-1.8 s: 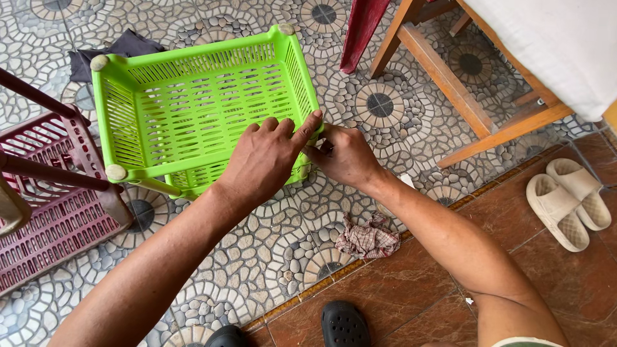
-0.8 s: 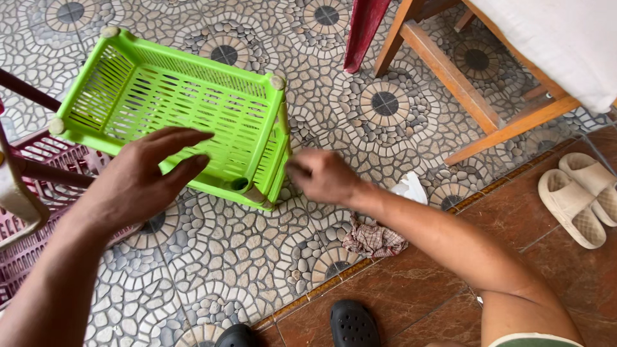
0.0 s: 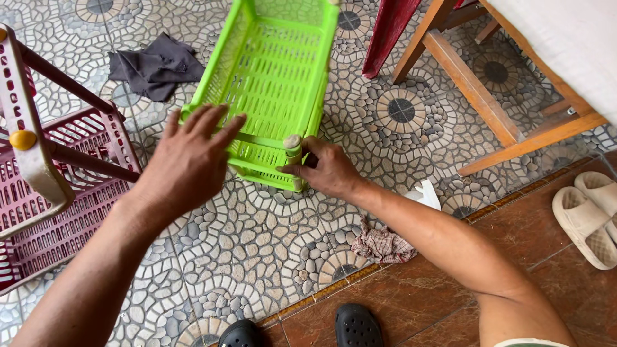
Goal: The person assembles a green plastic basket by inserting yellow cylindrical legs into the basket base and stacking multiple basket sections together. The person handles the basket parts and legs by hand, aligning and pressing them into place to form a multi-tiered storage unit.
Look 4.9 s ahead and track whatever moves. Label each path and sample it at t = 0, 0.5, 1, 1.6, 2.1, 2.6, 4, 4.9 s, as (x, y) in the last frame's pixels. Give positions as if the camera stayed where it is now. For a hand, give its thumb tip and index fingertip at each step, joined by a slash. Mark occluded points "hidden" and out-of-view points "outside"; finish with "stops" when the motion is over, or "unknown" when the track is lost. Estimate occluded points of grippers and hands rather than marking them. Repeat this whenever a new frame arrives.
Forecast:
green plastic tiered basket rack: (270, 89) (268, 85) (255, 90) (201, 105) (199, 111) (205, 116) (203, 127) (202, 118)
left hand: (228, 151)/(248, 117) (287, 168)/(291, 132) (226, 182)/(232, 152) (309, 126)/(308, 70) (304, 146)/(299, 100) (306, 152)/(306, 104) (139, 74)/(158, 72) (134, 69)/(166, 84)
right hand: (284, 171)/(292, 152) (279, 170)/(291, 163) (321, 150)/(319, 141) (307, 121)/(311, 112) (303, 144)/(303, 135) (305, 152)/(303, 136) (335, 35)/(308, 58) (324, 31)/(302, 57)

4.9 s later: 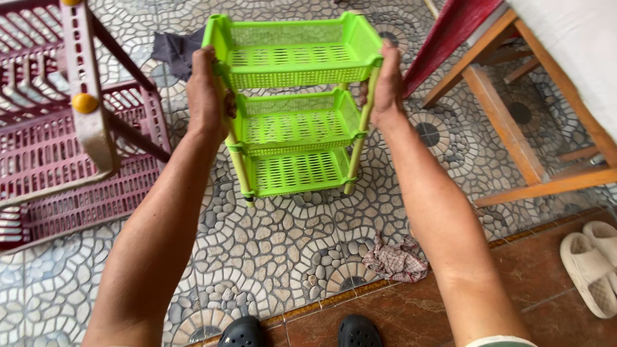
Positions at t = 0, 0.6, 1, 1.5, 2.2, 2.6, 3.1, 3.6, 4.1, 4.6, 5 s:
green plastic tiered basket rack: (292, 104) (304, 100) (281, 102) (292, 79) (297, 121) (373, 107) (373, 107) (314, 113) (298, 109) (319, 105) (297, 105)
left hand: (206, 51)/(226, 70) (203, 49)/(226, 71) (192, 48)/(227, 66) (216, 71)/(233, 78) (239, 111)/(227, 123) (246, 30)/(221, 4) (259, 133)/(269, 136) (213, 50)/(258, 77) (205, 38)/(240, 59) (226, 42)/(239, 57) (221, 46)/(238, 66)
right hand: (391, 43)/(360, 64) (409, 34)/(355, 63) (386, 37)/(360, 57) (393, 49)/(365, 62) (367, 186)/(364, 159) (323, 244)/(309, 214) (468, 115)/(439, 117) (435, 47)/(384, 59) (432, 40)/(376, 61) (408, 41)/(382, 66) (403, 48)/(378, 57)

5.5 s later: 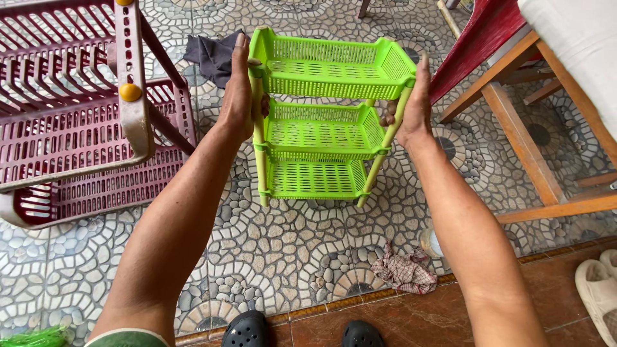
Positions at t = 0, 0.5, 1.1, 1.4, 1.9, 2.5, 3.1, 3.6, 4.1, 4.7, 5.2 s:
green plastic tiered basket rack: (326, 111) (333, 109) (330, 86) (328, 84) (324, 86) (322, 79) (337, 83) (318, 92) (338, 90) (337, 90) (316, 96)
maroon plastic dish rack: (82, 116) (82, 116) (82, 116) (82, 116) (82, 116) (82, 116) (82, 116) (82, 116) (45, 131) (71, 113) (71, 113)
left hand: (242, 47)/(255, 58) (253, 52)/(264, 72) (250, 62)/(257, 71) (249, 73)/(255, 76) (248, 85)/(260, 91) (245, 82)/(261, 93) (247, 100)/(268, 109) (240, 123)/(234, 112) (163, 126)/(134, 103) (273, 101)/(260, 85) (259, 100)/(247, 84)
right hand: (428, 61)/(389, 77) (429, 66)/(389, 82) (424, 70)/(393, 81) (406, 84)/(384, 92) (408, 82)/(385, 83) (426, 24)/(429, 14) (208, 48)/(218, 10) (365, 37)/(374, 14) (416, 77)/(405, 83) (419, 77)/(421, 68) (395, 74)/(391, 65)

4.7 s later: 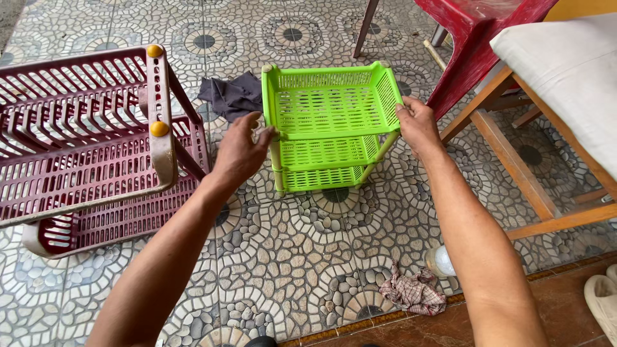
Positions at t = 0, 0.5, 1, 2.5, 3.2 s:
green plastic tiered basket rack: (328, 120) (309, 125) (282, 125) (403, 126) (399, 121)
maroon plastic dish rack: (92, 145) (92, 145) (65, 156) (247, 133) (236, 128)
left hand: (270, 130)/(260, 117) (258, 129)/(248, 117) (186, 174)/(156, 131) (355, 171)/(338, 129) (231, 163)/(211, 144)
right hand: (398, 106)/(400, 99) (377, 104)/(373, 97) (352, 100)/(349, 93) (482, 111)/(481, 108) (392, 173)/(431, 159)

